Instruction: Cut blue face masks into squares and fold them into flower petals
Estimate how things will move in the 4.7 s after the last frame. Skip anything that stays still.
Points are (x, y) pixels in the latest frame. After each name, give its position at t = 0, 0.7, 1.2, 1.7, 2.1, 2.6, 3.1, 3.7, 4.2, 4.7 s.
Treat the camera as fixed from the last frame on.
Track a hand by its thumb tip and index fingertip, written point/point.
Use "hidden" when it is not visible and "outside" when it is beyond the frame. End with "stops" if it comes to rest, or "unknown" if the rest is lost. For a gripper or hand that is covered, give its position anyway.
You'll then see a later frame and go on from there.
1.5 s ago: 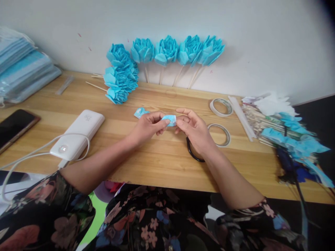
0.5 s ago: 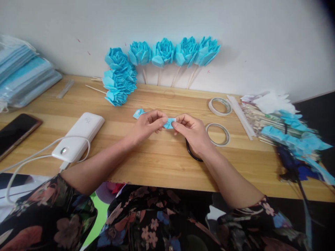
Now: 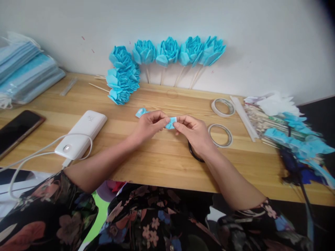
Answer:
folded blue mask petal: (171, 123) (173, 121) (173, 120) (171, 120) (174, 118) (173, 119) (167, 122) stops
left hand: (173, 120)/(166, 125) (175, 125)/(168, 129) (176, 125)/(168, 128) (174, 122)/(166, 125) (173, 119)/(166, 125) (173, 119)/(168, 123) (171, 125)/(166, 127) (166, 121)/(163, 126) (168, 120)/(161, 124) (171, 121)/(162, 126)
right hand: (173, 124)/(172, 123) (176, 121)/(177, 124) (176, 120)/(177, 123) (173, 123)/(175, 127) (175, 120)/(178, 127) (173, 123)/(174, 128) (169, 127)/(172, 132) (231, 125)/(225, 122) (185, 130)/(184, 128) (193, 124)/(190, 125)

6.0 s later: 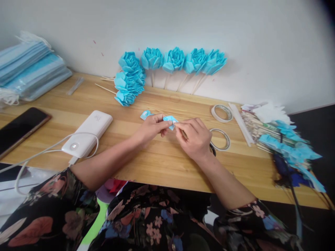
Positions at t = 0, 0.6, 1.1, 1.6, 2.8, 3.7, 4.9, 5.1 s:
small white tape piece: (176, 123) (188, 120) (178, 125) (174, 126) hidden hidden hidden hidden
left hand: (173, 122)/(169, 126) (173, 123)/(171, 126) (173, 124)/(170, 128) (175, 124)/(171, 128) (178, 126)/(171, 130) (181, 129)/(174, 130) (174, 126)/(168, 130) (174, 124)/(167, 129)
right hand: (179, 127)/(173, 128) (189, 124)/(184, 114) (182, 127)/(176, 127) (179, 127)/(175, 129) (176, 129)/(172, 120) (179, 125)/(176, 117) (179, 126)/(180, 131) (181, 124)/(179, 132)

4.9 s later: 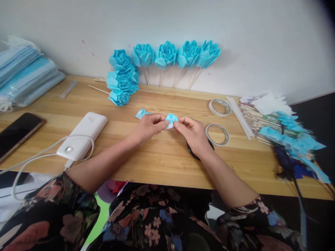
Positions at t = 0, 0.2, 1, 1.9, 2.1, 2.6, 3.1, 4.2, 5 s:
folded blue mask petal: (171, 121) (171, 120) (172, 118) (170, 115) (170, 115) (172, 119) (171, 120) (174, 133) (171, 129)
left hand: (169, 123)/(163, 128) (169, 122)/(163, 127) (169, 115)/(164, 127) (169, 121)/(161, 127) (168, 121)/(162, 127) (171, 126)/(163, 129) (170, 124)/(160, 129) (173, 134)/(164, 139) (172, 128)/(163, 135)
right hand: (174, 123)/(176, 128) (176, 121)/(175, 129) (176, 122)/(178, 127) (203, 120)/(199, 118) (195, 126)/(190, 124) (183, 124)/(183, 126) (184, 123)/(180, 127) (179, 130)/(175, 131) (179, 127)/(171, 128)

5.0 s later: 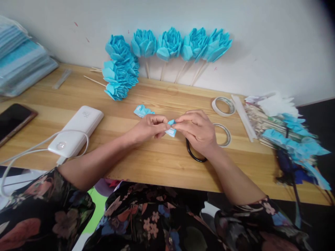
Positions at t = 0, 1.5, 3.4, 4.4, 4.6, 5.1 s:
folded blue mask petal: (171, 128) (176, 122) hidden (173, 137) stops
black scissors: (193, 151) (193, 151) (193, 151) (193, 151) (193, 151) (199, 144)
thin white tape roll: (220, 135) (220, 135) (220, 135) (219, 128) (211, 132) (204, 114)
right hand: (180, 126)/(171, 128) (177, 125)/(175, 110) (232, 101)/(226, 92) (230, 139)/(224, 140) (218, 141)/(212, 142) (202, 149)/(198, 141)

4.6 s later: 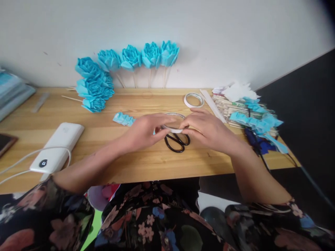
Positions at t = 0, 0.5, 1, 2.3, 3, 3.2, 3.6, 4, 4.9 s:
black scissors: (175, 140) (171, 136) (193, 131) (184, 138) (189, 154) (205, 148) (201, 148) (209, 130) (211, 130)
thin white tape roll: (174, 123) (167, 110) (161, 101) (168, 108) (168, 113) (181, 115) stops
small white tape piece: hidden hidden hidden hidden (166, 136) (188, 122) (188, 124) (174, 129) (165, 119)
left hand: (169, 130)/(176, 125) (161, 120)/(160, 125) (155, 110)/(157, 118) (158, 122)/(161, 125) (169, 122)/(166, 124) (178, 123)/(180, 120) (187, 128)/(184, 128) (176, 131)/(170, 134) (140, 101)/(141, 110)
right hand: (181, 130)/(180, 132) (178, 140)/(174, 135) (186, 138)/(182, 122) (177, 141)/(162, 141) (180, 163)/(168, 150) (205, 159)/(183, 143) (199, 154)/(182, 144) (206, 133)/(205, 125) (169, 117)/(165, 120)

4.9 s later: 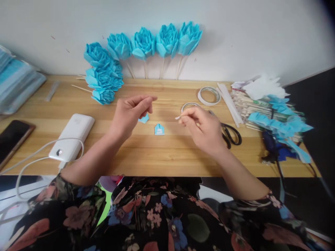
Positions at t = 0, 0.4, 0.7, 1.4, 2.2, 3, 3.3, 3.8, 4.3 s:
folded blue mask petal: (159, 129) (158, 130) (161, 121) (160, 117) (160, 113) (160, 112) (161, 115) (161, 117) (162, 118)
small white tape piece: (178, 118) (171, 108) (166, 101) (165, 115) (163, 111) (169, 111) (167, 115) hidden hidden
left hand: (153, 98)/(153, 107) (153, 108)/(156, 111) (157, 110)/(160, 108) (161, 117)/(160, 120) (160, 116)/(162, 115) (159, 116)/(161, 114) (159, 116)/(162, 116) (159, 117)/(162, 118) (159, 118)/(162, 119)
right hand: (182, 117)/(177, 119) (164, 125)/(156, 116) (166, 119)/(167, 104) (168, 115)/(168, 117) (171, 112)/(166, 112) (172, 111)/(170, 113) (169, 115)/(170, 116) (169, 117)/(168, 119) (169, 119)/(168, 120)

